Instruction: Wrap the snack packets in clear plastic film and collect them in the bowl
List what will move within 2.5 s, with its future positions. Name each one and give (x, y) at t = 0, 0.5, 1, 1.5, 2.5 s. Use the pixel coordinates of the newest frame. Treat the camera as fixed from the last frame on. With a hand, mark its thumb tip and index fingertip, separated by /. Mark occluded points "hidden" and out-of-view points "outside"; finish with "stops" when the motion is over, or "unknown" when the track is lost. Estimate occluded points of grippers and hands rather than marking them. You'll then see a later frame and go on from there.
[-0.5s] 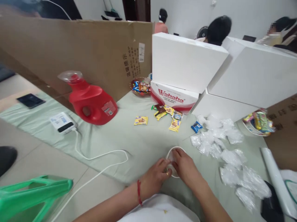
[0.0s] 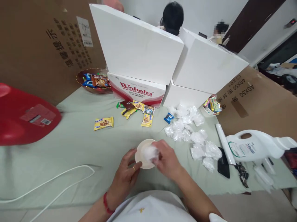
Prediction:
white paper bowl: (146, 154) (145, 155) (199, 141) (226, 100) (226, 100)
crumpled plastic film wad: (150, 153) (179, 127) hidden hidden hidden
translucent pink bowl: (95, 82) (95, 82) (95, 82) (95, 82) (89, 88)
bunch of assorted snack packets: (96, 80) (96, 80) (96, 80) (96, 80) (89, 87)
left hand: (137, 166)/(143, 165) (136, 170)/(142, 170) (142, 169)/(146, 161) (129, 172)/(131, 165) (100, 97)/(102, 94)
right hand: (154, 156)/(152, 147) (180, 132)/(182, 122) (199, 154)/(196, 152) (220, 106)/(222, 103) (160, 166)/(157, 164)

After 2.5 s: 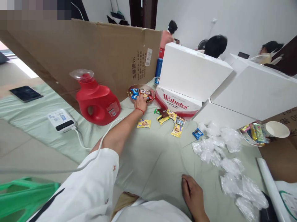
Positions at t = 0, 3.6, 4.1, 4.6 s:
translucent pink bowl: (142, 95) (277, 165) (267, 157) (260, 151)
bunch of assorted snack packets: (142, 94) (170, 128) stops
left hand: (146, 102)/(147, 100) (192, 177)/(187, 182) (172, 185)/(171, 187) (172, 184)/(173, 187)
right hand: (185, 181)/(181, 178) (264, 175)/(260, 173) unknown

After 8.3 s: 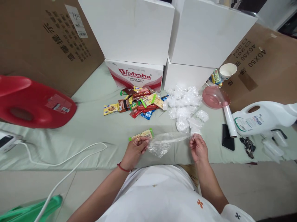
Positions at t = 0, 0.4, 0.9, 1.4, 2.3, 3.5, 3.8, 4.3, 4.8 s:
green-edged cracker packet: (160, 103) (160, 103) (160, 103) (160, 103) (160, 103) (162, 92) (162, 103) (164, 134) (166, 138)
green-edged cracker packet: (148, 100) (148, 100) (148, 100) (148, 100) (148, 100) (148, 100) (148, 101) (167, 134) (170, 139)
clear plastic film sheet: (166, 142) (171, 139) (164, 137) (168, 139) (173, 143) (163, 145) (166, 145) (169, 148) (167, 146)
left hand: (151, 140)/(148, 142) (144, 135)/(141, 136) (149, 136)/(146, 138) (164, 131)/(159, 118) (159, 154)/(165, 147) (155, 154)/(158, 143) (156, 154)/(158, 142) (156, 153)/(157, 140) (153, 153)/(156, 139)
right hand: (193, 135)/(195, 137) (199, 134)/(199, 135) (179, 144)/(181, 126) (179, 155)/(172, 158) (186, 140)/(187, 134) (160, 97)/(160, 89) (154, 102)/(147, 98) (169, 145)/(167, 135) (170, 145)/(167, 133)

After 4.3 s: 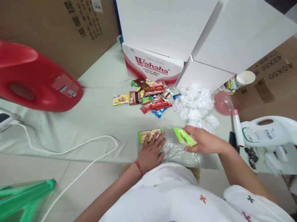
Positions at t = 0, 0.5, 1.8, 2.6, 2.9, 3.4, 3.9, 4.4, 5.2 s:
green-edged cracker packet: (150, 134) (150, 134) (147, 136) (178, 140) (178, 140) (178, 140) (178, 140) (181, 139) (181, 139)
green-edged cracker packet: (182, 136) (178, 140) (182, 143) hidden hidden hidden hidden hidden hidden
green-edged cracker packet: (187, 138) (181, 141) (182, 142) hidden hidden hidden hidden hidden hidden
clear plastic film sheet: (180, 150) (178, 148) (182, 151) (176, 149) (180, 148) (179, 144) (177, 138) (180, 137) (180, 136)
left hand: (165, 153)/(167, 140) (162, 152)/(166, 139) (145, 145)/(140, 132) (151, 171)/(161, 167) (157, 157)/(160, 157) (160, 146)/(160, 148) (154, 126)/(153, 121) (180, 144)/(185, 141) (180, 145)/(185, 142)
right hand: (186, 149)/(184, 138) (180, 147)/(178, 134) (206, 143)/(201, 142) (201, 170)/(196, 165) (207, 161)/(203, 160) (199, 163)/(195, 161) (198, 137)/(196, 137) (196, 128)/(193, 121) (184, 123)/(182, 122)

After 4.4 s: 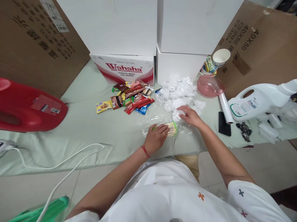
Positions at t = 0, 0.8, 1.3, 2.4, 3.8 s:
green-edged cracker packet: (167, 129) (167, 130) (167, 130) (163, 132) (160, 128)
right hand: (180, 116)/(177, 110) (169, 114)/(168, 114) (161, 117)/(161, 116) (169, 135)/(161, 135) (164, 127)/(163, 125)

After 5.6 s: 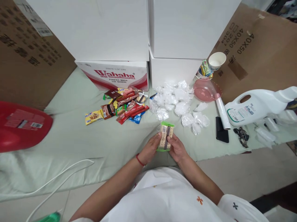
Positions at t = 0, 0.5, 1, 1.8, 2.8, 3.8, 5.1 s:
green-edged cracker packet: (166, 137) (189, 105) (201, 88) (202, 90) stops
clear plastic film sheet: (166, 137) (189, 105) (201, 88) (202, 90) stops
clear plastic film sheet: (187, 120) (187, 120) (187, 120) (189, 115) (152, 133) (158, 134) (157, 150)
left hand: (163, 133)/(170, 135) (134, 145)/(134, 141) (134, 147)/(134, 143) (133, 145)/(134, 144) (152, 140)/(150, 143) (140, 136)/(139, 139) (158, 138)/(154, 138)

